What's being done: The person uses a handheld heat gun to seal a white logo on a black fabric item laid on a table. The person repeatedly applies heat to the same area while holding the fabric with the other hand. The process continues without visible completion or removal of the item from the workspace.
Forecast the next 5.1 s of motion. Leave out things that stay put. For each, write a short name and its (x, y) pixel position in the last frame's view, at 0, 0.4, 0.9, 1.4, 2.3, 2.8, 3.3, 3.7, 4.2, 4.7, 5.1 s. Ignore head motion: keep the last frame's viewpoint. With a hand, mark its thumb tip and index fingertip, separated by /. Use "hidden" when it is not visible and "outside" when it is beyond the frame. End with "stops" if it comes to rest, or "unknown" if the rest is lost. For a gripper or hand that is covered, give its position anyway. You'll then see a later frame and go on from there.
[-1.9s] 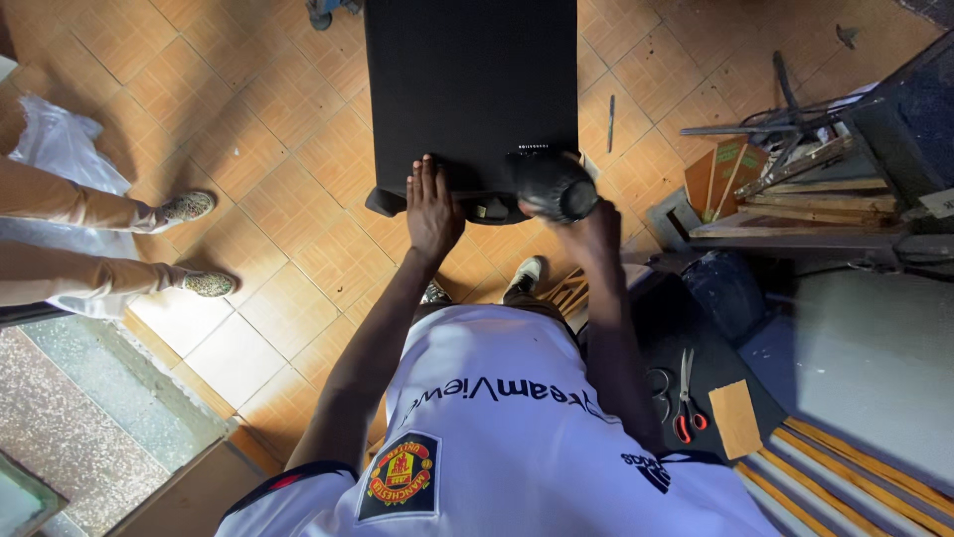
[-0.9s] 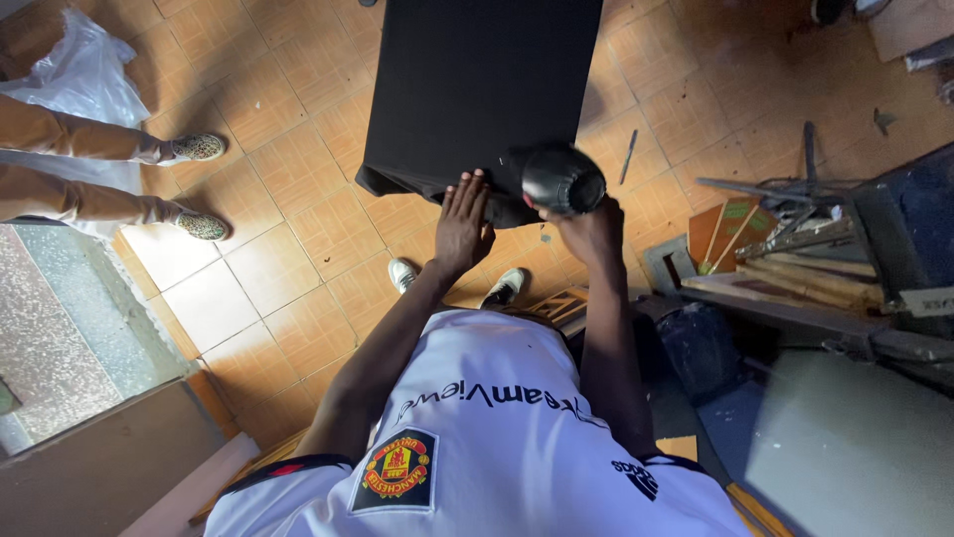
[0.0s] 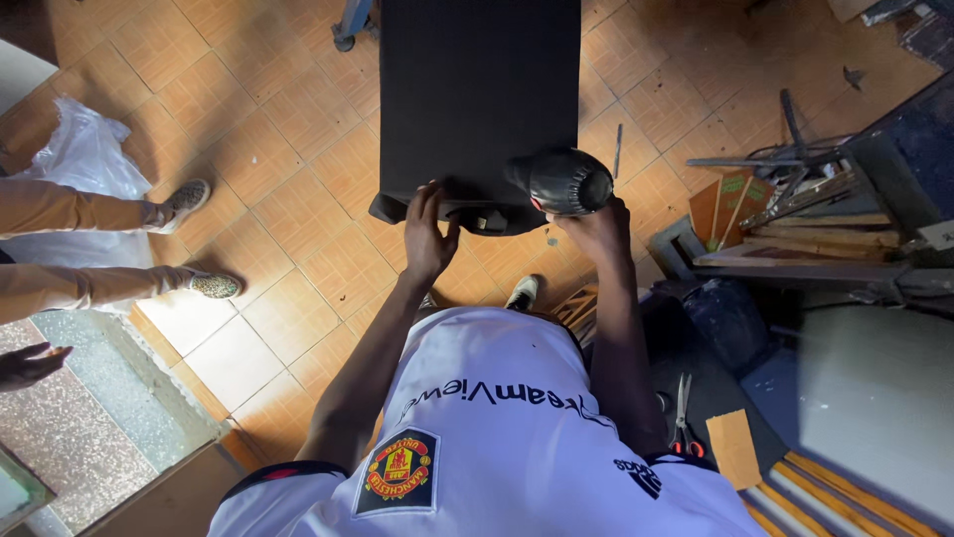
black handheld heat gun: (568, 182) (553, 199) (509, 180) (500, 191) (513, 171) (567, 195) (610, 205) (667, 168) (590, 164) (603, 171) (622, 182)
black shirt with white logo on platen: (479, 101) (479, 101) (479, 101) (479, 92) (308, 63) outside hidden hidden hidden hidden hidden
black shirt with white logo on platen: hidden hidden hidden hidden hidden (777, 42) (630, 72) (542, 93) (517, 93) stops
left hand: (454, 217)/(444, 190) (541, 223)/(541, 149) (518, 212)/(503, 146) (509, 221)/(500, 155) (493, 202)/(504, 135) (533, 221)/(557, 158) (556, 205)/(552, 145) (516, 220)/(514, 177) (497, 193)/(487, 171) (492, 187)/(479, 172) (490, 189)/(478, 174)
right hand: (557, 212)/(570, 203) (549, 227)/(568, 231) (530, 162)/(538, 137) (517, 181)/(538, 146) (522, 204)/(514, 209) (527, 221)/(541, 212) (582, 225)/(596, 210) (644, 205)/(661, 206) (587, 197)/(600, 201) (606, 201)/(619, 201) (613, 215)/(625, 206)

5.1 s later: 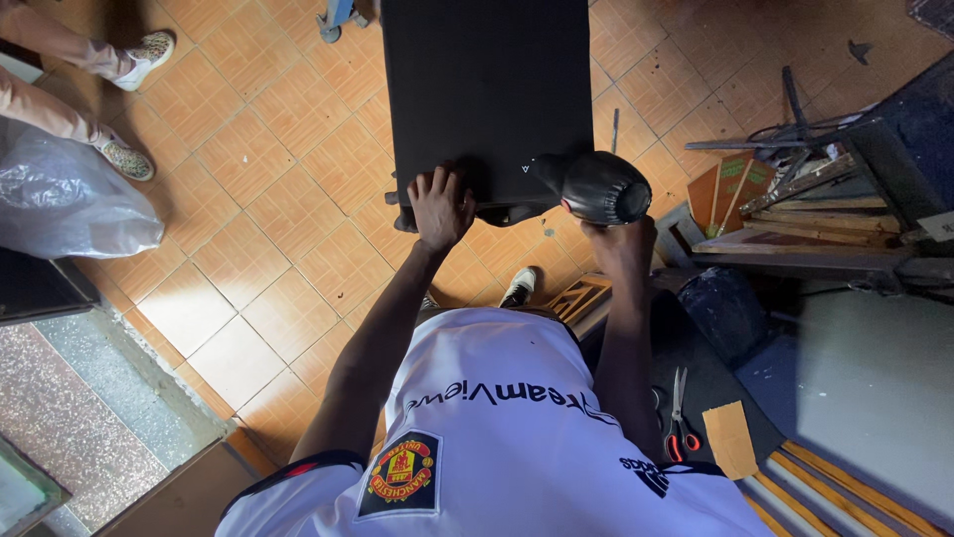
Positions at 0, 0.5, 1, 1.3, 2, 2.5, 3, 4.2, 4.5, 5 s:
black handheld heat gun: (601, 186) (563, 192) (556, 190) (604, 177) (570, 188) (622, 181) (548, 184) (565, 180) (577, 184) (568, 178)
left hand: (469, 195)/(456, 180) (463, 192)/(456, 184) (459, 193)/(454, 183) (455, 192)/(450, 182) (469, 185)/(461, 169) (543, 232)/(554, 187) (438, 216)/(432, 189) (419, 222)/(404, 184) (428, 222)/(400, 182) (429, 216)/(388, 176)
right hand: (593, 222)/(605, 212) (560, 225)/(570, 223) (551, 220)/(562, 220) (594, 215)/(610, 220) (564, 222)/(578, 219) (606, 214)/(622, 214) (547, 213)/(557, 209) (568, 216)/(579, 219) (577, 220)/(591, 230) (565, 217)/(579, 218)

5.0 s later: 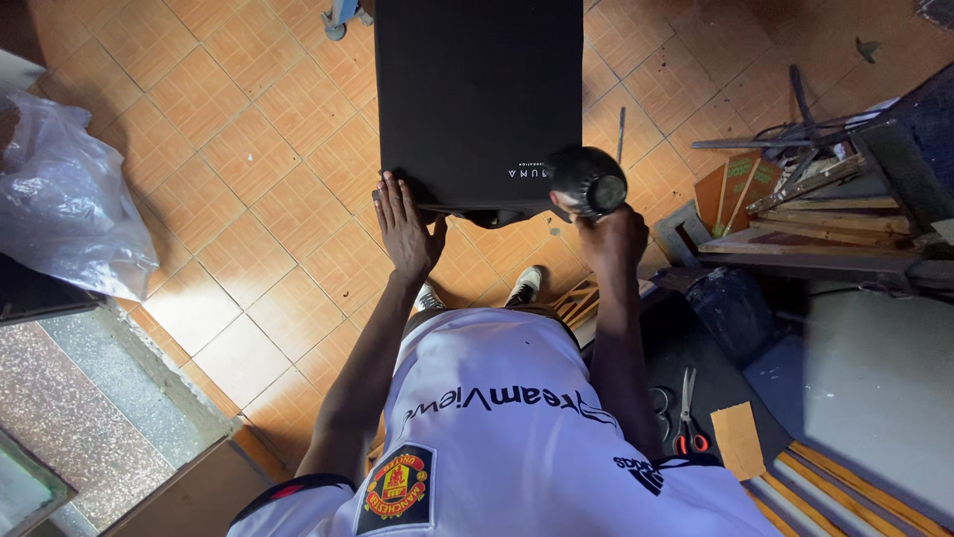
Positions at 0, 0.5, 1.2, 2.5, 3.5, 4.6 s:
black handheld heat gun: (586, 182) (597, 181) (563, 185) (571, 181) (554, 187) (558, 198)
black shirt with white logo on platen: (480, 98) (480, 98) (480, 98) (480, 98) (480, 98) (249, 53)
left hand: (443, 219)/(403, 179) (532, 214)/(520, 163) (456, 221)/(451, 203) (461, 210)/(438, 174) (460, 208)/(439, 174) (483, 199)/(508, 200)
right hand: (582, 221)/(597, 222) (594, 217)/(607, 221) (563, 218)/(572, 211) (570, 217)/(579, 208) (552, 219)/(560, 212) (533, 233)/(551, 212)

